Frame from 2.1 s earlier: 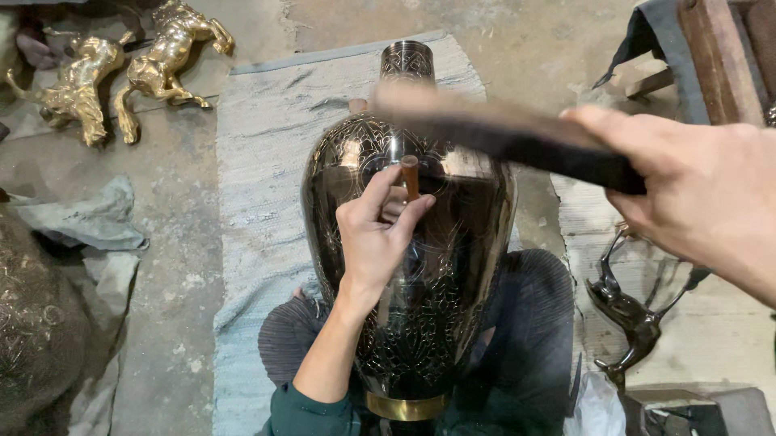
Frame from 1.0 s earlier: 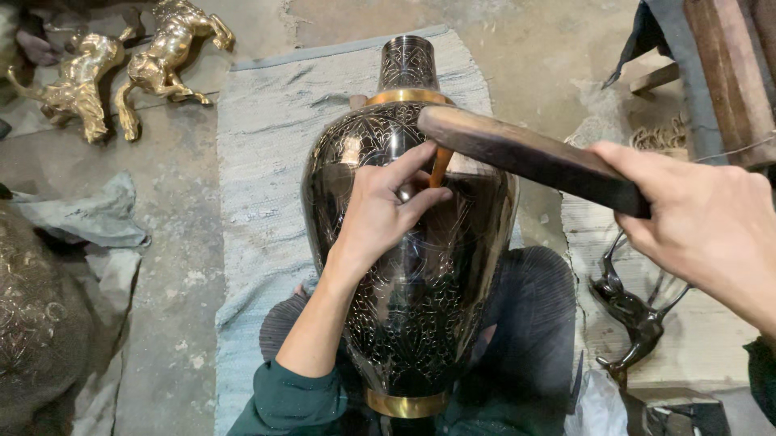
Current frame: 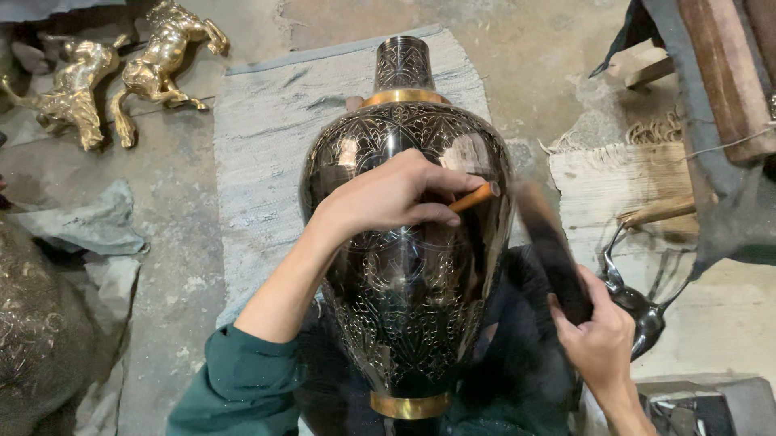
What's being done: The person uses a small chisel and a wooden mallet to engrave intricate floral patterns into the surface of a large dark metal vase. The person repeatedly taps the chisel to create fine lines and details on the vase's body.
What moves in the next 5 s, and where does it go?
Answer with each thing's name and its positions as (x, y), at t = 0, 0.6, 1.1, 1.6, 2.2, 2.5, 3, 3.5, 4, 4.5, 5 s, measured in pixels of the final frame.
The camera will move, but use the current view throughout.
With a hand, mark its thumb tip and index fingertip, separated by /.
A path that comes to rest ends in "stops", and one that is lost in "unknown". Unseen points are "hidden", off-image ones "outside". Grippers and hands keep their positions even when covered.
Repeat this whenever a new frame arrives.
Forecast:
small orange-handled chisel: (473, 199) (476, 215) (448, 190) (456, 195) (441, 184) (448, 187) (447, 192) (390, 200) (412, 194) (406, 186) (412, 191)
flat dark wooden mallet: (553, 252) (550, 243) (567, 193) (590, 197) (559, 235) (536, 225) (542, 193) (486, 161) (491, 149) (517, 169) (514, 103)
left hand: (457, 221)/(485, 181) (456, 234)/(489, 203) (445, 215)/(455, 170) (445, 222)/(460, 178) (443, 212)/(453, 172) (446, 209)/(458, 165) (441, 213)/(448, 175) (410, 209)/(397, 189) (421, 214)/(412, 180) (423, 206)/(405, 168) (425, 212)/(413, 173)
right hand: (551, 299)/(574, 268) (569, 287)/(592, 255) (588, 245)/(604, 199) (574, 260)/(594, 213) (573, 280)/(590, 238) (578, 272)/(577, 228) (601, 236)/(601, 186) (579, 177)/(544, 121) (574, 192)/(553, 130) (593, 205)/(570, 148) (583, 177)/(566, 112)

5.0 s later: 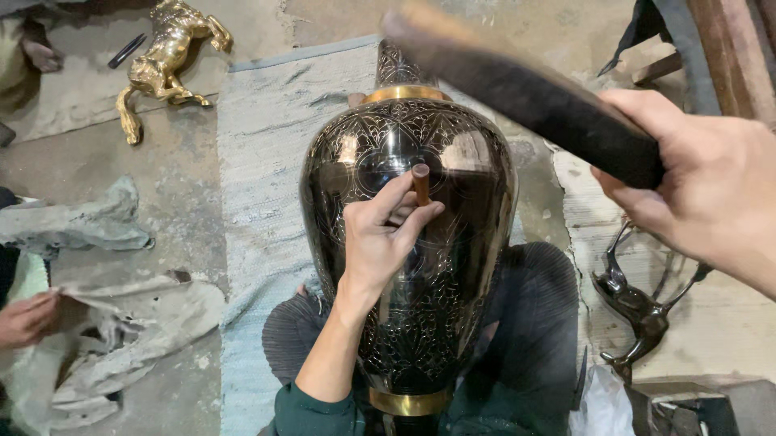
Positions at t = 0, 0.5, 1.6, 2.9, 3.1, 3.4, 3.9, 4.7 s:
small orange-handled chisel: (422, 187) (454, 189) (480, 220) (454, 197) (472, 205) (486, 225) (483, 208) (489, 225)
flat dark wooden mallet: (527, 97) (597, 166) (624, 249) (542, 195) (561, 225) (606, 262) (549, 276) (613, 265)
left hand: (435, 208)/(424, 168) (454, 216)/(460, 174) (463, 239)/(488, 208) (457, 218)/(456, 172) (464, 227)/(478, 182) (472, 246)/(503, 209) (472, 235)/(500, 193) (474, 243)/(505, 210)
right hand: (599, 173)/(582, 106) (612, 246)/(617, 192) (568, 296)/(592, 273) (620, 245)/(610, 176) (603, 270)/(614, 217) (582, 303)/(606, 280) (548, 326)/(569, 282) (573, 300)/(609, 269)

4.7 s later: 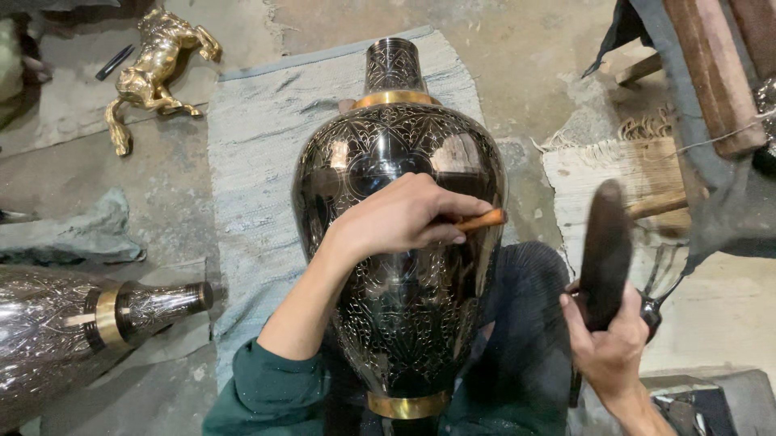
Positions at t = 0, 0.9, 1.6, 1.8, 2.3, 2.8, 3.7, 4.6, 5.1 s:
small orange-handled chisel: (480, 220) (401, 208) (402, 191) (403, 192) (411, 198) (408, 207) (374, 211) (434, 187) (398, 181)
flat dark wooden mallet: (604, 257) (487, 145) (492, 144) (496, 98) (518, 166) (497, 171) (477, 189) (577, 186) (505, 149)
left hand: (466, 239)/(495, 205) (417, 215)/(400, 192) (419, 206)/(400, 177) (417, 207)/(403, 175) (429, 211)/(412, 181) (421, 213)/(407, 197) (393, 207)/(381, 203) (433, 210)/(442, 164) (412, 198)/(397, 159)
right hand: (566, 293)/(600, 261) (616, 202)/(556, 130) (609, 174)/(556, 119) (605, 165)/(567, 93) (612, 195)/(570, 141) (608, 173)/(553, 122) (599, 209)/(555, 156) (597, 244)/(597, 191) (617, 175)/(563, 108)

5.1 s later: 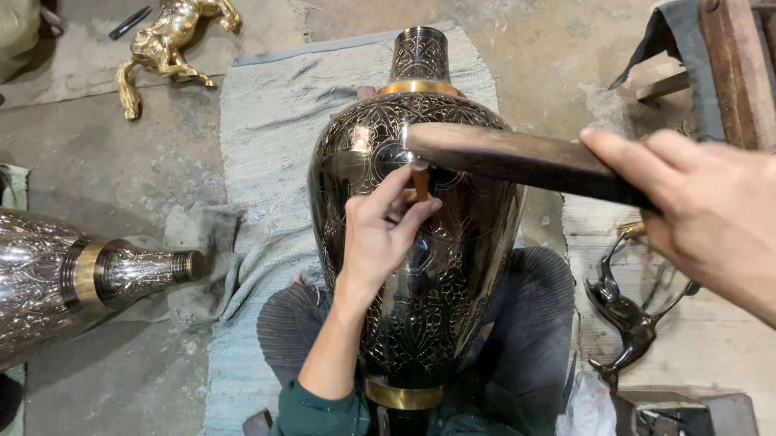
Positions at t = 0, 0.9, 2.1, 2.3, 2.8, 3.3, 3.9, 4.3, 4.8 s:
small orange-handled chisel: (421, 183) (430, 185) (432, 162) (431, 157) (434, 157) (396, 187) (386, 190) (391, 198) (425, 161)
flat dark wooden mallet: (530, 162) (521, 166) (557, 221) (546, 196) (566, 105) (468, 120) (520, 143) (466, 160) (544, 110)
left hand: (432, 201)/(422, 161) (442, 203)/(430, 164) (444, 184)/(434, 144) (443, 181)/(438, 135) (443, 180)/(436, 136) (419, 185)/(400, 178) (414, 187)/(392, 192) (413, 192)/(394, 187) (439, 181)/(431, 156)
right hand: (637, 198)/(592, 128) (645, 198)/(591, 120) (594, 281)/(594, 222) (608, 258)/(593, 197) (642, 170)/(617, 101) (602, 136)/(543, 89) (641, 138)/(577, 102) (587, 136)/(550, 95) (649, 157)/(606, 83)

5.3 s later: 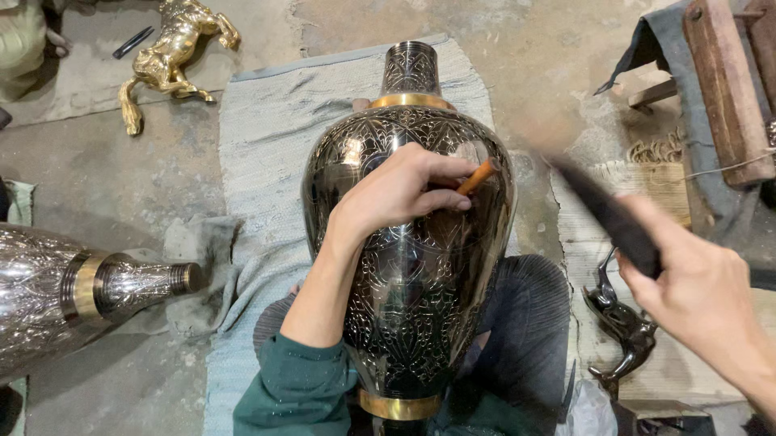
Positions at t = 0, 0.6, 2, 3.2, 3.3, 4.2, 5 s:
small orange-handled chisel: (477, 178) (436, 154) (386, 201) (395, 199) (402, 200) (463, 194) (489, 232)
flat dark wooden mallet: (592, 199) (546, 202) (518, 171) (455, 138) (478, 171) (552, 226) (556, 298)
left hand: (468, 204)/(480, 175) (442, 180)/(436, 123) (413, 200)/(387, 195) (419, 199)/(401, 191) (421, 199)/(404, 186) (459, 221)/(472, 186) (466, 248)/(493, 224)
right hand: (627, 252)/(629, 193) (610, 255)/(593, 194) (612, 198)/(572, 147) (583, 165)/(554, 107) (587, 159)/(559, 119) (588, 273)/(603, 226) (537, 323)/(567, 291)

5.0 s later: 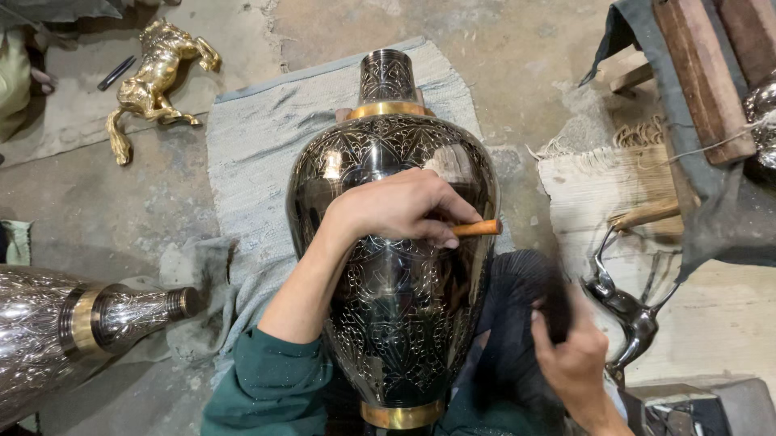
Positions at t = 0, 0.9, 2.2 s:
small orange-handled chisel: (475, 229) (383, 193) (381, 204)
flat dark wooden mallet: (554, 288) (476, 138) (432, 140)
left hand: (454, 247)/(479, 220) (402, 206)/(385, 176) (400, 214)/(387, 203)
right hand: (537, 315)/(564, 281) (566, 146)/(533, 102) (551, 161)/(502, 118)

